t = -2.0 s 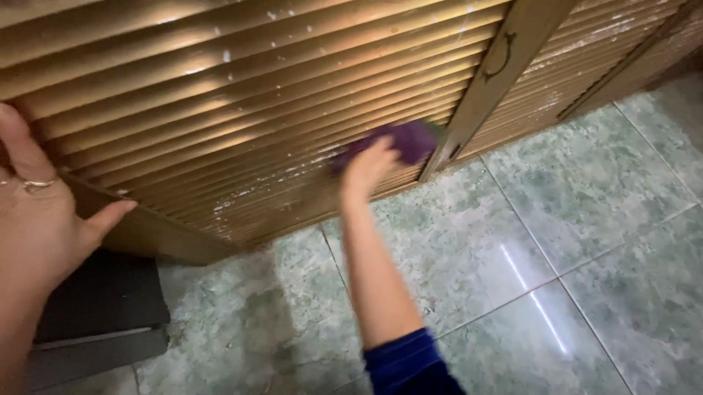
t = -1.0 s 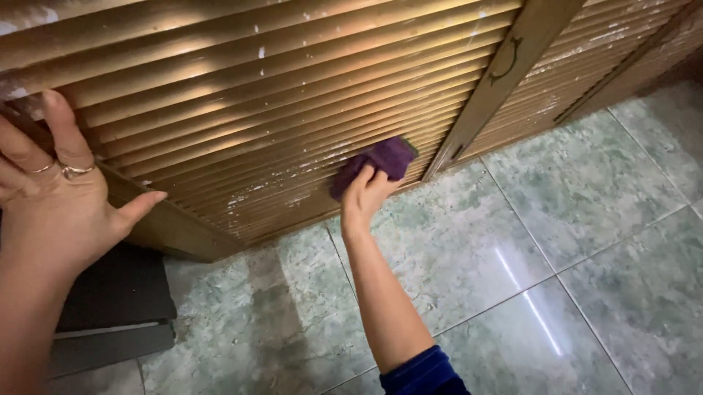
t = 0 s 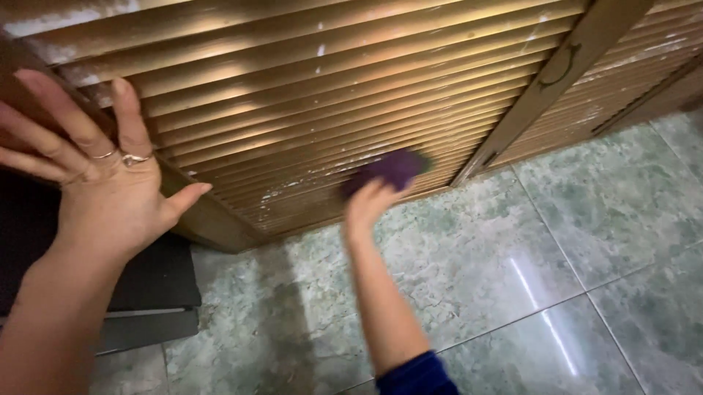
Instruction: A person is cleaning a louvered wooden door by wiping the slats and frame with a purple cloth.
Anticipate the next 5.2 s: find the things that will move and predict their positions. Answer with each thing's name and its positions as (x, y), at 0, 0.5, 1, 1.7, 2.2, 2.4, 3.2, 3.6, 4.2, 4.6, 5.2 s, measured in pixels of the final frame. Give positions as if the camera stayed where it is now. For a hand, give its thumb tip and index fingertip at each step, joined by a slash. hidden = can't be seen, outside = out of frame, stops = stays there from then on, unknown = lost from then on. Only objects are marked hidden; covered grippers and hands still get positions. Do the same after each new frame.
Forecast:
purple cloth with green scouring pad: (389, 171) (234, 221) (456, 147) (433, 154) (384, 169) (456, 149) (461, 157) (453, 159) (467, 151) (303, 205) (405, 170)
left hand: (213, 189)/(115, 86) (224, 182)/(126, 87) (221, 183)/(127, 91) (204, 186)/(113, 96) (199, 181)/(105, 94) (199, 181)/(105, 94) (200, 183)/(106, 92) (200, 181)/(107, 95) (201, 183)/(110, 90) (204, 185)/(116, 88) (212, 189)/(133, 81)
right hand: (379, 183)/(396, 177) (222, 230)/(213, 212) (443, 147)/(441, 145) (419, 151)/(405, 147) (375, 169)/(369, 172) (444, 148)/(439, 153) (459, 160)/(467, 156) (450, 163)/(443, 169) (460, 158)/(463, 160) (296, 232)/(285, 244) (395, 174)/(398, 174)

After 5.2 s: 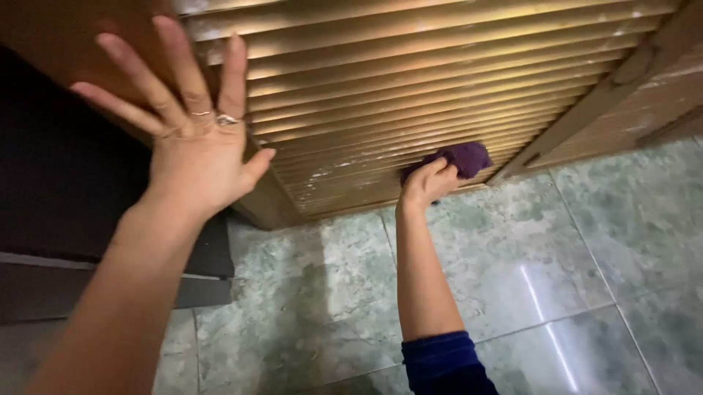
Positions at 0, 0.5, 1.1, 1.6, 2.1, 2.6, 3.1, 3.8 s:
purple cloth with green scouring pad: (453, 161) (271, 214) (370, 168) (438, 157) (344, 175) (282, 186) (281, 189) (263, 152)
left hand: (285, 156)/(239, 39) (270, 149)/(248, 43) (267, 145)/(251, 42) (248, 136)/(257, 42) (242, 138)/(255, 41) (244, 139)/(256, 41) (248, 132)/(254, 40) (157, 131)/(178, 75)
right hand: (443, 163)/(444, 165) (278, 215)/(276, 199) (365, 175)/(403, 177) (427, 158)/(424, 157) (344, 192)/(360, 174) (286, 196)/(311, 182) (280, 200)/(282, 194) (265, 165)/(277, 158)

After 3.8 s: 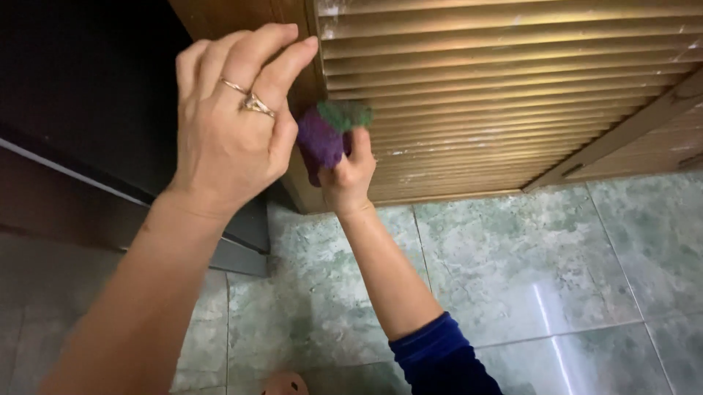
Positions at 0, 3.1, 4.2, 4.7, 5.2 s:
purple cloth with green scouring pad: (327, 134) (521, 175) (462, 179) (518, 179) (465, 185)
right hand: (330, 145)/(338, 141) (523, 181)/(521, 179) (461, 185)/(461, 184) (519, 183)/(512, 184) (472, 191)/(472, 183)

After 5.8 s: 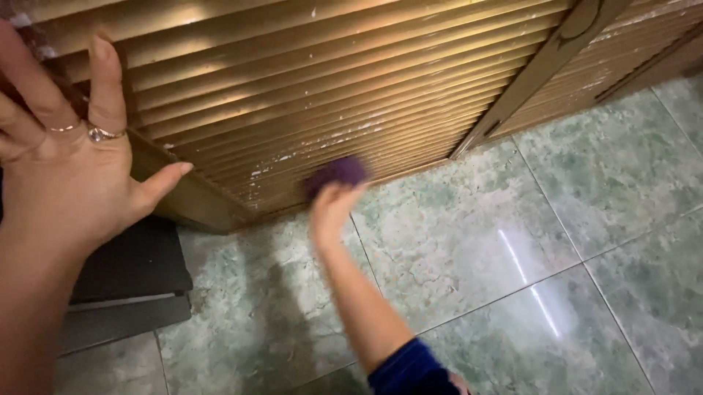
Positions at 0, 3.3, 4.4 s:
purple cloth with green scouring pad: (336, 176) (404, 162) (381, 172)
right hand: (334, 186)/(366, 180) (410, 168)/(411, 162) (388, 174)/(394, 170)

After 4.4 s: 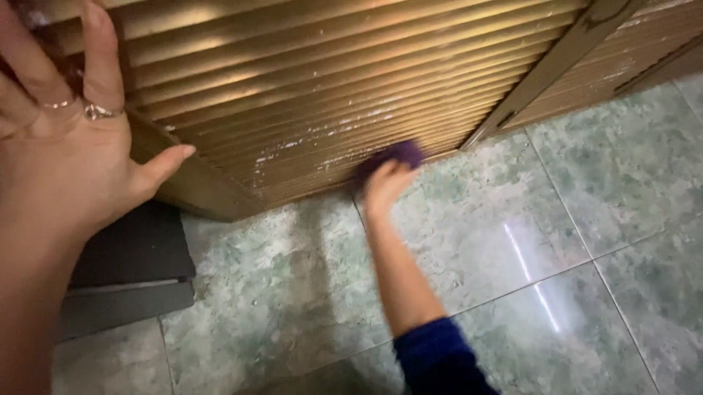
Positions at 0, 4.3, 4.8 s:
purple cloth with green scouring pad: (389, 160) (436, 156) (317, 195)
right hand: (396, 162)/(402, 159) (447, 158)/(445, 152) (329, 189)/(329, 182)

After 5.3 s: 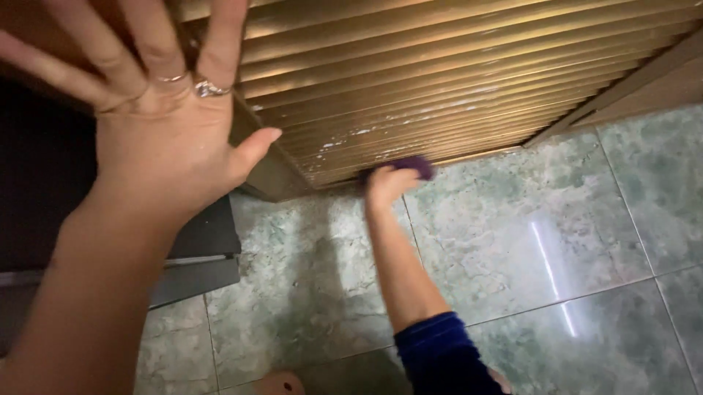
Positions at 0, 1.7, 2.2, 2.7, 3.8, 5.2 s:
purple cloth with green scouring pad: (400, 170) (296, 180) (486, 171) (422, 172) (419, 177) (437, 189)
right hand: (392, 173)/(410, 172) (313, 171)/(328, 165) (494, 165)/(501, 166) (435, 169)/(434, 161) (417, 186)/(417, 183) (461, 182)/(454, 166)

